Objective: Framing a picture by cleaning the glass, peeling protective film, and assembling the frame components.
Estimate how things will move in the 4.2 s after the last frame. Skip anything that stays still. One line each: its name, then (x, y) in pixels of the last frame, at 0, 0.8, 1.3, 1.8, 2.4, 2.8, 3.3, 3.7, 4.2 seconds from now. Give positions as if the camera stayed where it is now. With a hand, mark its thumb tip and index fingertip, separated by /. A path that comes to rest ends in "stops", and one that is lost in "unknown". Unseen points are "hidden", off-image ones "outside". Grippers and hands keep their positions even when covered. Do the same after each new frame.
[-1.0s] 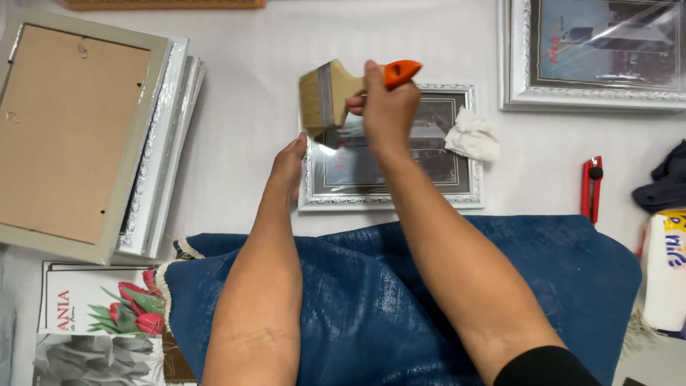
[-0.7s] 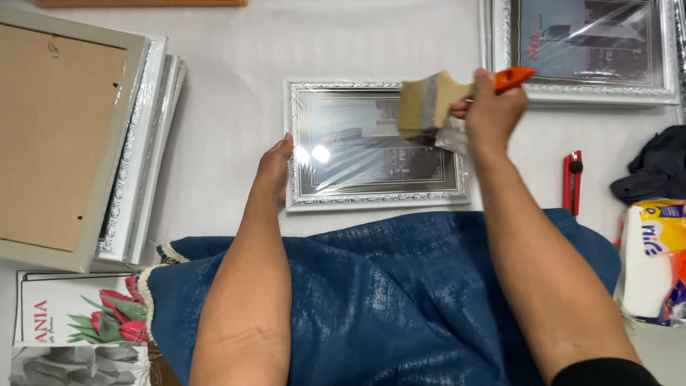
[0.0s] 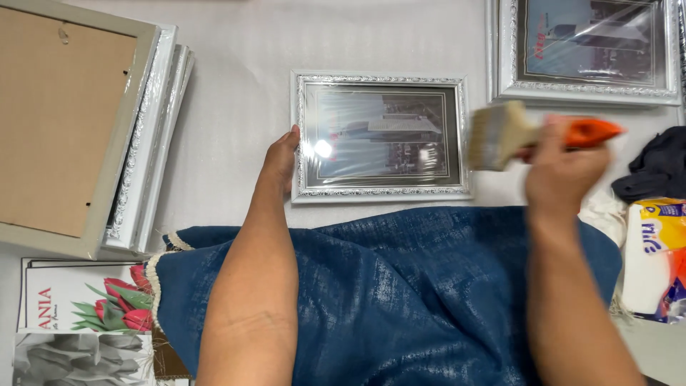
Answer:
paintbrush with orange handle: (527, 135) (528, 125) (478, 174) (292, 86) (412, 208) (516, 171) (531, 170) stops
silver picture frame with building print: (381, 137) (381, 137) (381, 137) (381, 137) (374, 135) (375, 141) (435, 91) (521, 160) (607, 51)
left hand: (295, 131)/(302, 133) (289, 130)/(299, 133) (257, 116)/(292, 125) (245, 119)/(304, 126) (304, 140)/(300, 130) (298, 141)/(296, 130) (304, 106)/(294, 88) (407, 133)/(443, 151) (508, 59)/(496, 43)
right hand: (556, 116)/(554, 129) (538, 116)/(544, 116) (483, 205)/(485, 187) (297, 108)/(291, 90) (454, 182)/(459, 169) (560, 142)/(559, 142) (626, 54)/(515, 93) outside/(639, 118) outside

